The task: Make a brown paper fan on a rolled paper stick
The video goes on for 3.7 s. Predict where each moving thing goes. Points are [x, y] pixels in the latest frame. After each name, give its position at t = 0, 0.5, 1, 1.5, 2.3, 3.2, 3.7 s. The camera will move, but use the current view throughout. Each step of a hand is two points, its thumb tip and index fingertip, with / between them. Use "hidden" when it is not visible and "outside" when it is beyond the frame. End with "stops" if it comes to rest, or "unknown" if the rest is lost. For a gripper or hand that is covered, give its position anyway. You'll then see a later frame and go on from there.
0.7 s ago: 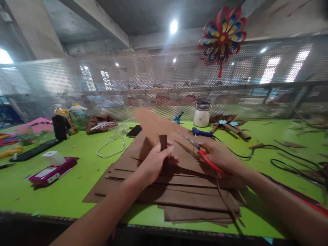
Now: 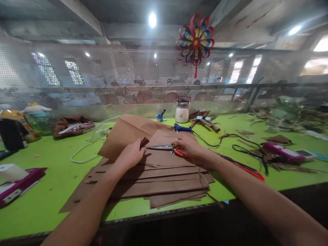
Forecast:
pleated brown paper bundle: [143, 144] [112, 137] [108, 137] [104, 157] hidden [164, 151] [168, 144]
scissors with red and yellow handles: [173, 148] [173, 150] [178, 144] [173, 149] [169, 156] [173, 157] [173, 157]
large brown paper sheet: [149, 140] [149, 142] [150, 147] [150, 153] [152, 152] [148, 149] [148, 149]
left hand: [145, 148]/[144, 145] [116, 142]/[110, 141] [116, 145]/[107, 145] [109, 165]/[103, 169] unknown
right hand: [177, 151]/[172, 146] [180, 153]/[173, 147] [186, 149]/[179, 138] [184, 152]/[174, 142] [174, 158]/[170, 156] [165, 155]/[164, 154] [169, 143]/[165, 148]

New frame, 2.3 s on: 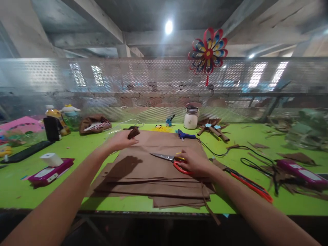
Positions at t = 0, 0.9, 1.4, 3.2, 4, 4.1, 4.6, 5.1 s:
pleated brown paper bundle: hidden [170, 156] [174, 150] [160, 148] [146, 141] [144, 139] [148, 136] [157, 145]
yellow string: hidden hidden hidden hidden [159, 117] [159, 114] [147, 148] [157, 151]
right hand: [179, 163]/[175, 160] [170, 159]/[170, 158] [174, 150]/[171, 153] unknown

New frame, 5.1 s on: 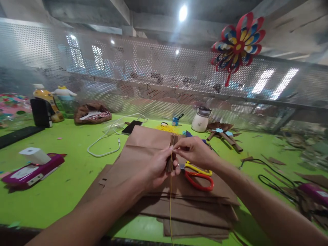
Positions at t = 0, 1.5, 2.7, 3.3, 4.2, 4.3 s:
pleated brown paper bundle: [172, 152] [178, 152] [160, 138] [162, 141] [159, 142] [159, 143]
yellow string: [172, 161] [177, 149] [162, 152] [164, 156] stops
left hand: [174, 147]/[176, 152] [178, 150]/[184, 154] [163, 135]/[165, 141] [165, 139]/[165, 144] [160, 139]/[162, 143] [160, 140]/[163, 144]
right hand: [175, 151]/[172, 154] [184, 139]/[182, 144] [169, 171]/[168, 176] [165, 167]/[165, 172] [166, 166]/[167, 176] [166, 168]/[166, 178]

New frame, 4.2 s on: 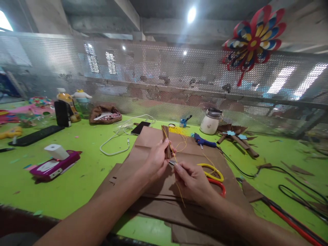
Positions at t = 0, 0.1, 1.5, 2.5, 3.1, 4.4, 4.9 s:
pleated brown paper bundle: [167, 143] [167, 143] [176, 147] [188, 155] [186, 156] [173, 159] [173, 157]
yellow string: [172, 157] [171, 158] [172, 169] [185, 153] [185, 153] [173, 154] [174, 153]
left hand: [168, 140]/[171, 144] [169, 141]/[171, 144] [176, 145]/[180, 151] [191, 157]/[193, 159] [192, 159]/[193, 161] [177, 159]/[178, 159] [176, 160]/[178, 160]
right hand: [174, 167]/[175, 178] [174, 169]/[174, 179] [182, 208]/[190, 215] [194, 142]/[190, 141] [193, 141]/[189, 137] [204, 141]/[204, 138] [202, 141]/[202, 138]

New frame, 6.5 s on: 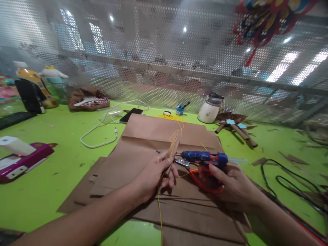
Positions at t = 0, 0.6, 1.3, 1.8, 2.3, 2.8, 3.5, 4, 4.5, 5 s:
blue hot glue gun: [206, 159] [201, 158] [202, 160] [204, 159] [205, 158] [207, 156] [209, 153] [212, 150] [212, 149] [209, 156]
left hand: [175, 158]/[177, 160] [177, 158]/[176, 160] [175, 159]/[175, 162] [176, 159]/[176, 162] [176, 159]/[176, 162] [176, 159]/[176, 163] stops
right hand: [209, 168]/[202, 171] [206, 167]/[198, 171] [205, 168]/[201, 180] [206, 167]/[203, 179] [207, 164]/[207, 178] [208, 162]/[212, 179] [212, 159]/[214, 176] [213, 157]/[216, 173] [213, 156]/[217, 172] [212, 161]/[210, 177]

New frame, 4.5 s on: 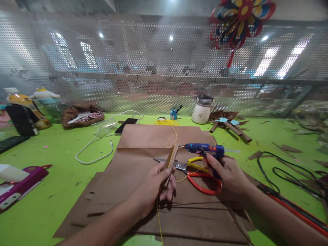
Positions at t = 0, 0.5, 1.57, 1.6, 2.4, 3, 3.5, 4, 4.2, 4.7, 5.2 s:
blue hot glue gun: [206, 150] [203, 158] [207, 150] [207, 150] [208, 149] [208, 151] [211, 147] [210, 149] [212, 147] [208, 151] [210, 149]
right hand: [207, 158]/[213, 173] [206, 163]/[207, 179] [209, 155]/[207, 167] [209, 156]/[207, 167] [211, 155]/[206, 167] [210, 156]/[206, 169] [214, 154]/[210, 166] [213, 155]/[209, 167] [215, 153]/[210, 164] [211, 157]/[207, 170] [213, 156]/[209, 167]

